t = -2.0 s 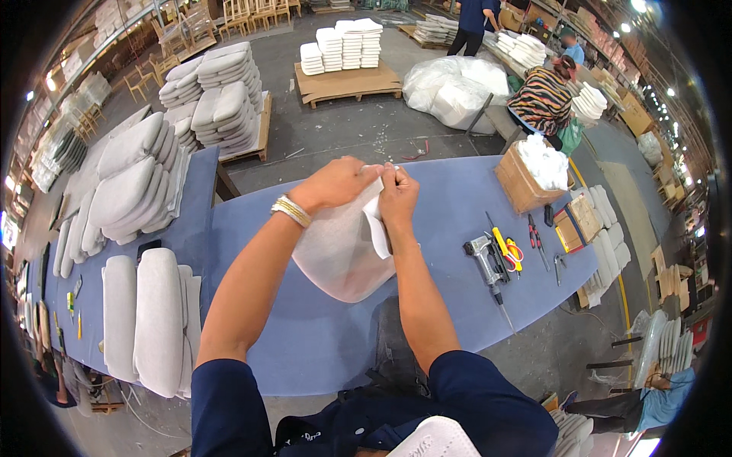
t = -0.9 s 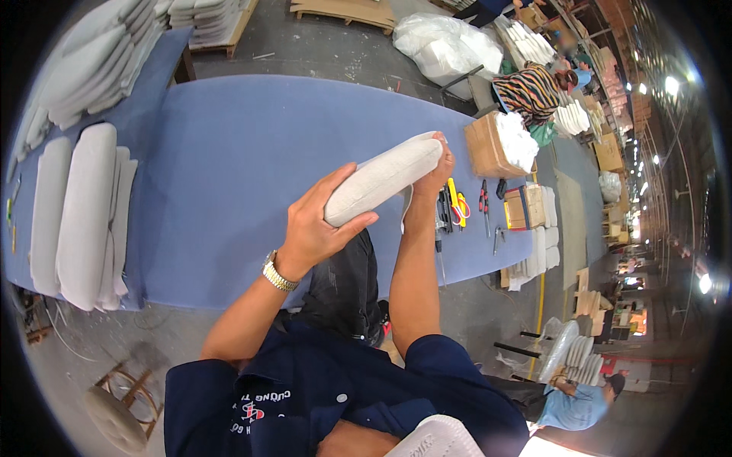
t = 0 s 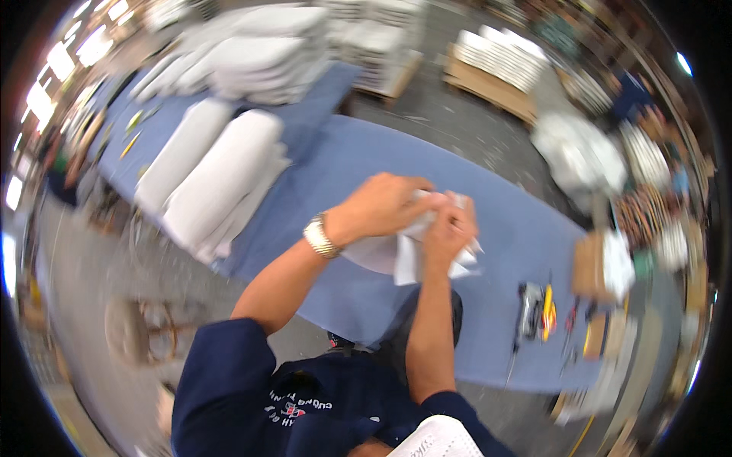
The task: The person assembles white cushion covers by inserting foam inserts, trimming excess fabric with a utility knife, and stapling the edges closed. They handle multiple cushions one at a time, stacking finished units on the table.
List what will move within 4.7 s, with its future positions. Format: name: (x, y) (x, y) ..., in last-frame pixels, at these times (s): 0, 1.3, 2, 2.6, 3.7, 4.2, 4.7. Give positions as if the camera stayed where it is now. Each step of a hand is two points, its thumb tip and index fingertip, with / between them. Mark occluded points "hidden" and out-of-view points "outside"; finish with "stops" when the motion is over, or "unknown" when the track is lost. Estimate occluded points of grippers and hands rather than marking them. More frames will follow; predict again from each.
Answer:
padded cushion panel in light grey fabric cover: (406, 242) (438, 239) (442, 253) (422, 245) (416, 340) (401, 326) (411, 319)
left hand: (437, 202)/(425, 193) (488, 205)/(468, 196) (411, 153)/(411, 181) (415, 170)/(409, 187) (449, 286)/(403, 280) (417, 280)/(429, 272) (363, 318)/(374, 284)
right hand: (442, 195)/(436, 215) (499, 206)/(483, 224) (430, 204)/(423, 222) (475, 270)/(473, 271) (458, 290)/(480, 261) (460, 265)/(456, 269) (492, 299)/(481, 302)

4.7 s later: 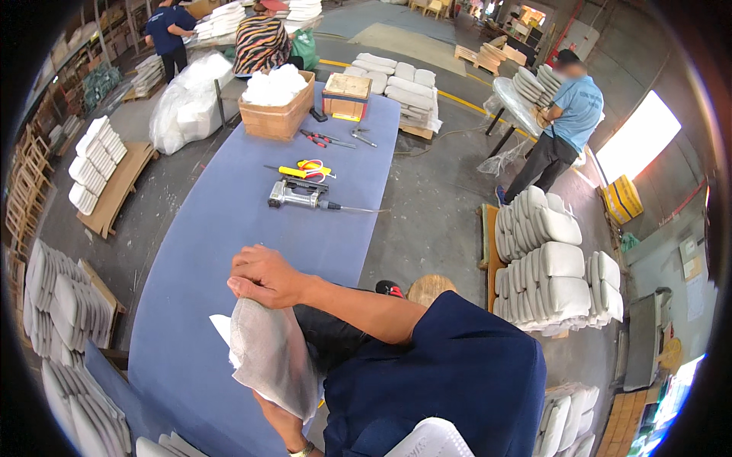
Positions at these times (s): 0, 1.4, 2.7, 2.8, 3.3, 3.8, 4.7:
padded cushion panel in light grey fabric cover: (272, 352) (301, 366) (292, 369) (281, 366) (251, 344) (239, 357) (251, 379)
left hand: (287, 386)/(254, 375) (317, 384)/(279, 381) (261, 323)/(260, 319) (256, 323)/(254, 320) (230, 314)/(228, 312) (225, 340)/(209, 333) (246, 332)/(239, 330)
right hand: (232, 287)/(242, 292) (274, 310)/(282, 310) (264, 318)/(274, 321) (262, 310)/(265, 312) (247, 317)/(220, 292) (219, 289)/(203, 267) (235, 324)/(214, 304)

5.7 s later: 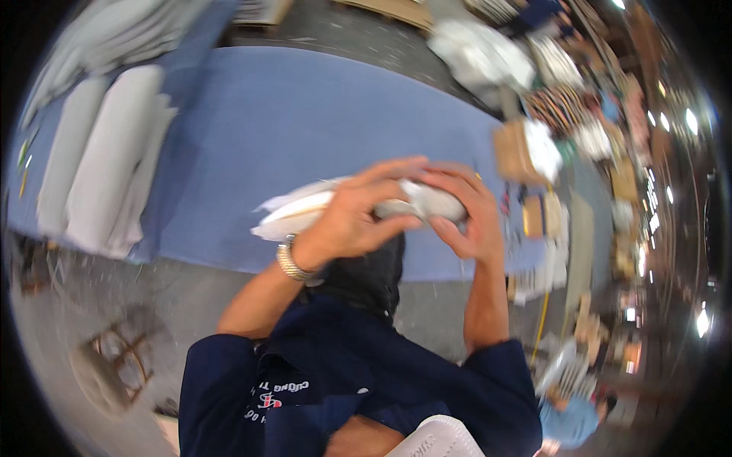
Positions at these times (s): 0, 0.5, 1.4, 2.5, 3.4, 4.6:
padded cushion panel in light grey fabric cover: (360, 203) (365, 211) (346, 201) (365, 185) (349, 196) (235, 248)
left hand: (414, 226)/(398, 210) (422, 221)/(412, 222) (385, 179)/(381, 178) (345, 232)/(333, 231) (368, 154)/(368, 146) (116, 245)/(132, 259)
right hand: (431, 221)/(427, 178) (426, 224)/(436, 194) (422, 149)/(408, 158) (428, 136)/(403, 117) (378, 223)/(386, 170) (331, 201)/(313, 197)

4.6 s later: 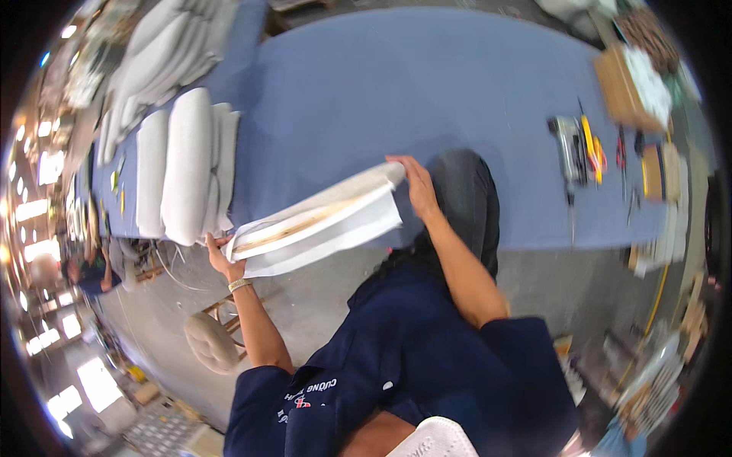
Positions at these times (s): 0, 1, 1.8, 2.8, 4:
padded cushion panel in light grey fabric cover: (315, 221) (426, 175) (423, 162) (432, 161) (382, 192)
left hand: (207, 235)/(224, 243) (412, 239)/(394, 214) (417, 169)/(418, 165) (412, 56)/(427, 59) (344, 106)/(343, 101)
right hand: (408, 160)/(390, 158) (443, 80)/(434, 71) (437, 76)/(441, 74) (419, 61)/(425, 65) (353, 95)/(357, 100)

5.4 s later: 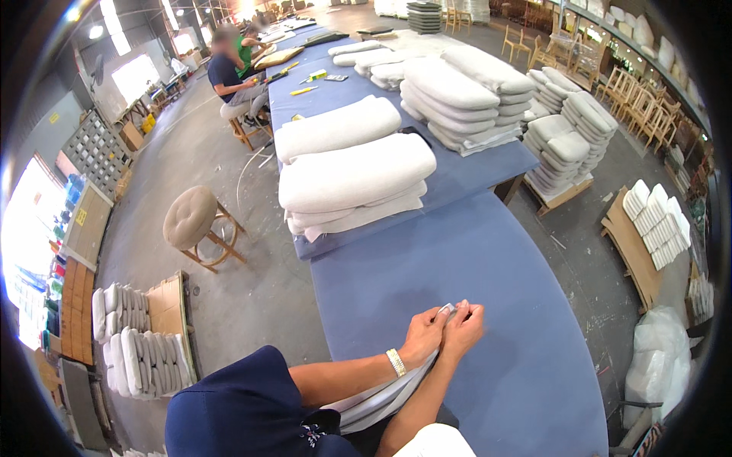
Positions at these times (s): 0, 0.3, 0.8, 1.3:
padded cushion panel in light grey fabric cover: (389, 386) (392, 388) (414, 411) (431, 401)
left hand: (448, 311)/(455, 315) (448, 314)/(456, 312) (465, 375)/(471, 369) (495, 357)/(503, 366)
right hand: (465, 301)/(463, 309) (466, 307)/(461, 315) (490, 369)/(483, 373) (496, 384)/(486, 390)

